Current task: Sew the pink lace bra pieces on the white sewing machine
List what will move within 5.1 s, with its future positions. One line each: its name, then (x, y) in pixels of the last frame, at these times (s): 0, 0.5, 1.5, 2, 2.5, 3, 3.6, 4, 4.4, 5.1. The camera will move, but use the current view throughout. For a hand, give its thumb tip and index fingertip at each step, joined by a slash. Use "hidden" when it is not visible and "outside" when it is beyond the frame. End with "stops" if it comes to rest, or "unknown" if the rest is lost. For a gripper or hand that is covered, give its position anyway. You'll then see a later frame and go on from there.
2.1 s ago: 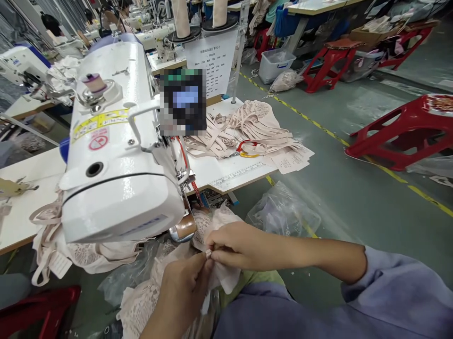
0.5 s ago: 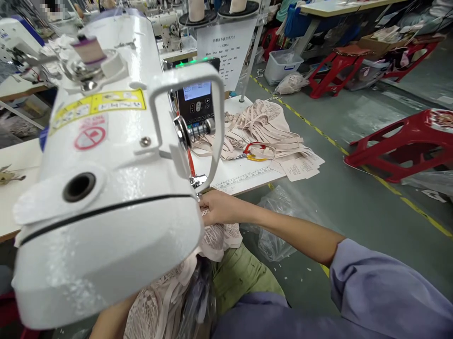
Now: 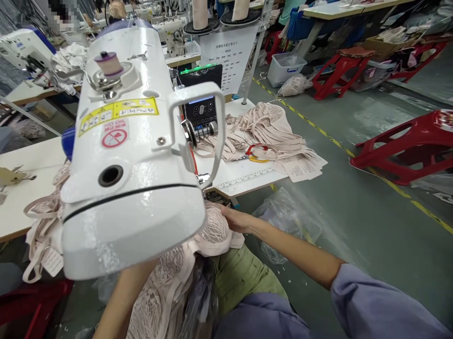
pink lace bra piece: (212, 231) (221, 225) (207, 241) (199, 250) (202, 245) (210, 247) (216, 241) stops
pink lace bra piece: (146, 322) (146, 322) (146, 322) (146, 322) (146, 322) (146, 322) (139, 329) outside outside (222, 288)
right hand: (220, 208)/(204, 208) (234, 202)/(229, 200) unknown

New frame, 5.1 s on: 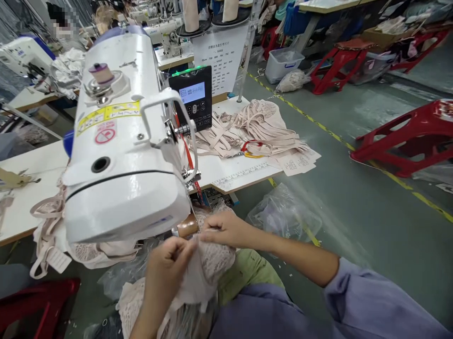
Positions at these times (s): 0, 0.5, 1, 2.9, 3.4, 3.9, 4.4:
pink lace bra piece: (205, 264) (199, 235) (192, 237) hidden hidden (203, 225) (211, 224)
right hand: (199, 238)/(208, 239) (188, 219)/(203, 219) (209, 250)/(191, 226) unknown

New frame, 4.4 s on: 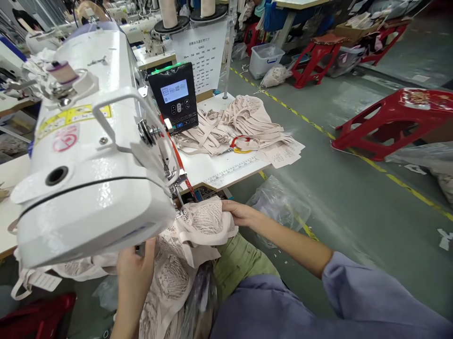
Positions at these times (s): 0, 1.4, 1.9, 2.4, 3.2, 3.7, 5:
pink lace bra piece: (203, 224) (186, 243) (192, 238) (194, 240) (209, 230) (210, 229) hidden
pink lace bra piece: hidden hidden (141, 314) (141, 314) (137, 322) (188, 327) (189, 240)
left hand: (152, 236)/(149, 234) (159, 229)/(158, 238) (198, 260)/(173, 241) (176, 258)/(170, 238) (142, 323)/outside (171, 310)/(169, 304) unknown
right hand: (216, 209)/(208, 207) (178, 224)/(198, 220) (196, 220)/(212, 223) (210, 221)/(224, 226) (209, 244)/(199, 218) outside/(212, 329) (181, 221)/(198, 218)

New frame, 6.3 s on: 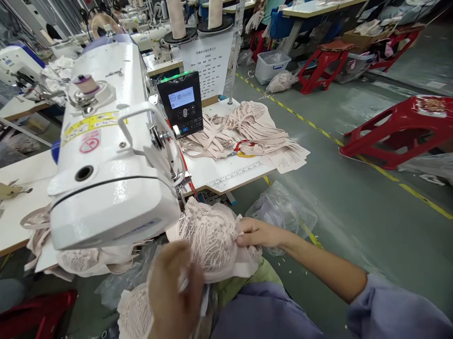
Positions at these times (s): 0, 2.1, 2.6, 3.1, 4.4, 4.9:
pink lace bra piece: (211, 240) (203, 223) (201, 221) (210, 219) (189, 245) (188, 243)
right hand: (236, 244)/(239, 254) (185, 222)/(191, 214) (207, 202)/(200, 194) (225, 193)/(219, 196) (186, 227)/(201, 227) (182, 222)/(194, 224)

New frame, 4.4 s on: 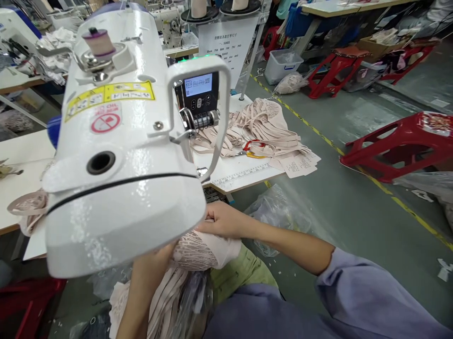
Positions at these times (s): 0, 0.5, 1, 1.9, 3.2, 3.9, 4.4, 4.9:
pink lace bra piece: (202, 250) (199, 248) (203, 242) (208, 242) (215, 230) (215, 230) hidden hidden
pink lace bra piece: hidden hidden hidden (138, 310) (200, 318) (224, 292) (201, 248) (199, 245)
left hand: (174, 235)/(168, 248) (164, 228)/(157, 232) unknown
right hand: (194, 228)/(209, 228) (189, 222)/(200, 224) (193, 221)/(206, 222) (225, 218)/(231, 224) outside/(215, 309) (222, 270)/(216, 259) (193, 220)/(202, 221) (202, 231)/(193, 214)

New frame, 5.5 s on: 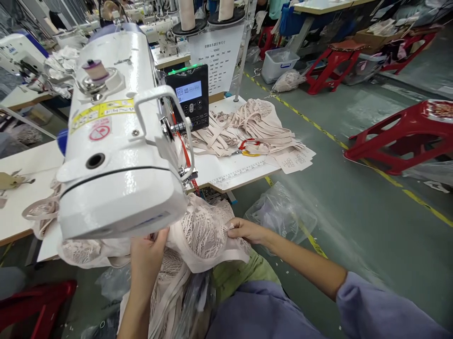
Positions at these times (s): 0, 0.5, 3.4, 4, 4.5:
pink lace bra piece: (205, 234) (199, 242) (209, 220) (221, 277) (196, 245)
left hand: (165, 224)/(164, 238) (254, 305)/(250, 272) (158, 224)/(151, 238) (208, 260)/(201, 266) (165, 226)/(166, 236)
right hand: (227, 235)/(227, 241) (242, 286)/(242, 293) (221, 202)/(213, 202) (199, 259)/(198, 263) (184, 219)/(201, 220)

